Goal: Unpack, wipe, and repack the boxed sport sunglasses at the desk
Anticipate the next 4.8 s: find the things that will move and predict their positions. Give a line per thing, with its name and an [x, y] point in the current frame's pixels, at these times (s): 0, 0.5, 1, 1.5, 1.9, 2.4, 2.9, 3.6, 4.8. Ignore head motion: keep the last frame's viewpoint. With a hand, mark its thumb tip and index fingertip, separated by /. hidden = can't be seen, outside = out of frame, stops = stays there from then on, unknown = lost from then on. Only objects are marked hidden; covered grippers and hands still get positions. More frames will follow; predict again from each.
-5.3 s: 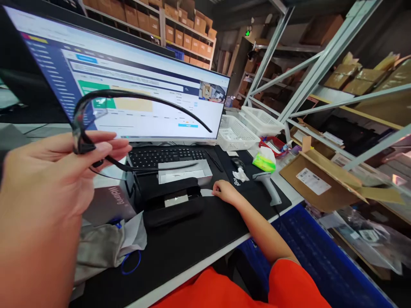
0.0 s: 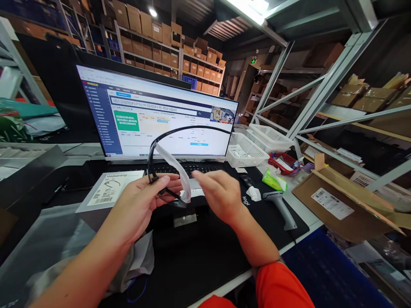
black sport sunglasses: [154, 163] [174, 173] [195, 185] [202, 169] [192, 185] [164, 249] [151, 276] hidden hidden
white protective lens sheet: [177, 167] [188, 185] [196, 194] [205, 177] [194, 199] [173, 261] [150, 289] hidden hidden
gray drawstring pouch: [135, 261] [135, 261] [135, 261] [119, 266] [75, 293] [64, 295] [47, 307] outside [65, 289]
left hand: [175, 175]/[177, 177] [184, 190]/[179, 181] [188, 195]/[187, 179] [129, 253]/[120, 246] [139, 264]/[138, 268] [124, 280]/[128, 287] [112, 304]/[118, 307] outside unknown
right hand: [207, 181]/[193, 173] [209, 199]/[186, 186] [210, 188]/[203, 189] [214, 171]/[216, 174] [206, 189]/[208, 190] [180, 252]/[185, 257] [162, 281]/[149, 283] outside [116, 284]/[123, 286]

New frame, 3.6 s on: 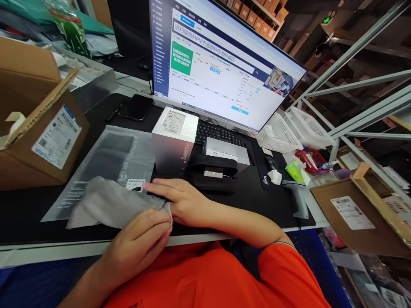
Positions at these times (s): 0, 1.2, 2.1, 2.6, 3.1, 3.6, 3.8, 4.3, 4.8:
gray drawstring pouch: [112, 205] [133, 185] [160, 199] [176, 196] [176, 207] [281, 158] [257, 165] [198, 194] [211, 190]
black zippered glasses case: [213, 175] [213, 175] [213, 175] [213, 175] [213, 175] [212, 180] [207, 189] [211, 207] [213, 207]
right hand: [159, 212]/[157, 214] [160, 197]/[162, 200] [226, 199]/[223, 199] [244, 189]/[245, 178] [186, 209]/[177, 187] [279, 156]/[284, 144] [247, 169]/[253, 152] [207, 188]/[203, 186] [237, 196]/[222, 186]

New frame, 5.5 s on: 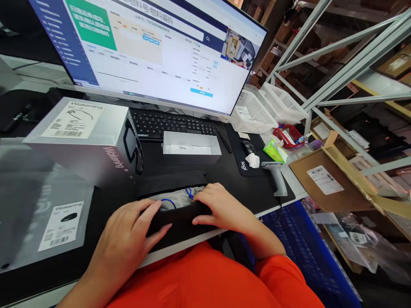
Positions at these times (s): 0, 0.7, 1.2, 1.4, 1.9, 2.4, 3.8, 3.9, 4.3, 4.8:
gray drawstring pouch: [178, 198] [161, 201] hidden hidden hidden hidden hidden hidden hidden hidden
black zippered glasses case: [179, 218] [165, 206] [165, 203] [164, 206] [162, 205] [175, 214] [175, 201] [173, 198] [174, 195] [180, 203]
left hand: [164, 219]/[159, 203] [133, 216]/[141, 188] [134, 209]/[129, 218] [135, 209]/[136, 210] [121, 218]/[113, 209] [175, 202]/[173, 180] [157, 212]/[156, 207] [158, 212]/[156, 207] [154, 213]/[155, 207] [163, 215]/[160, 212]
right hand: [191, 224]/[194, 205] [177, 222]/[153, 180] [179, 212]/[168, 187] [179, 216]/[164, 190] [178, 213]/[158, 183] [161, 233]/[153, 198] [186, 199]/[178, 204] [185, 200]/[178, 204] [164, 209]/[155, 210] [192, 202]/[186, 205]

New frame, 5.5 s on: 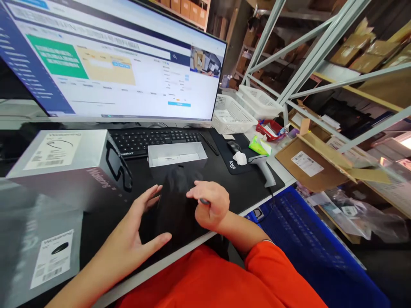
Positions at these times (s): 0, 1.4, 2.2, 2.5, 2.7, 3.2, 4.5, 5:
black zippered glasses case: [175, 205] [213, 187] [210, 173] [175, 189] [175, 190] [175, 194] [185, 190] [168, 200]
inner box tray: [177, 157] [177, 153] [163, 203] [171, 201] [174, 198] [178, 197] [178, 194] [164, 206]
silver box sleeve with glasses print: [74, 169] [74, 169] [74, 169] [74, 169] [74, 169] [74, 169] [89, 144] [238, 181]
left hand: [167, 225]/[154, 188] [187, 195]/[188, 169] [166, 215]/[160, 223] [160, 215]/[140, 199] [159, 213]/[149, 196] [163, 212]/[159, 197] [181, 205]/[192, 177] unknown
right hand: [200, 197]/[189, 199] [223, 198]/[228, 167] [232, 163]/[236, 146] [197, 171]/[198, 157] [192, 175]/[196, 177] [203, 187]/[206, 194] [95, 146]/[74, 65] [277, 185]/[264, 153]

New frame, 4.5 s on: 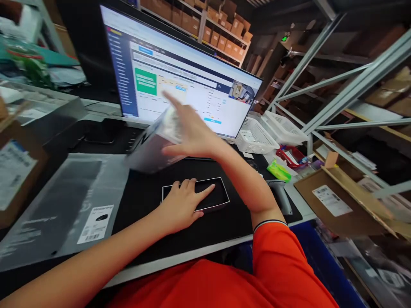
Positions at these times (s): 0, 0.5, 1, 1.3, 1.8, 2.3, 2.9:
black zippered glasses case: [204, 194] [190, 199] [172, 205] [182, 212] [175, 213] [165, 216] [177, 214]
inner box tray: [196, 197] [185, 203] [172, 211] [173, 213] [166, 215] [162, 220] [178, 218]
silver box sleeve with glasses print: [157, 141] [254, 198] [230, 203] [229, 219] [230, 217] [230, 217] [216, 219]
right hand: [162, 143]/[166, 91] [296, 210]/[285, 176] [267, 211]/[259, 179] [248, 235]/[255, 191] [247, 237]/[255, 193] [246, 238]/[254, 193] [230, 238]/[244, 191]

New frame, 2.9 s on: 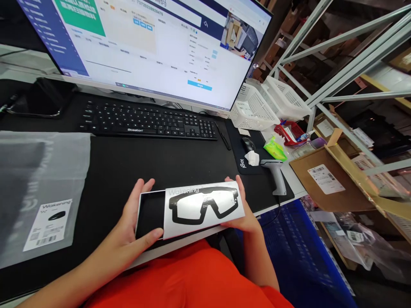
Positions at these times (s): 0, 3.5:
gray barcode scanner: [275, 175] [248, 188]
right hand: [220, 229]/[237, 175] [256, 215]/[237, 205]

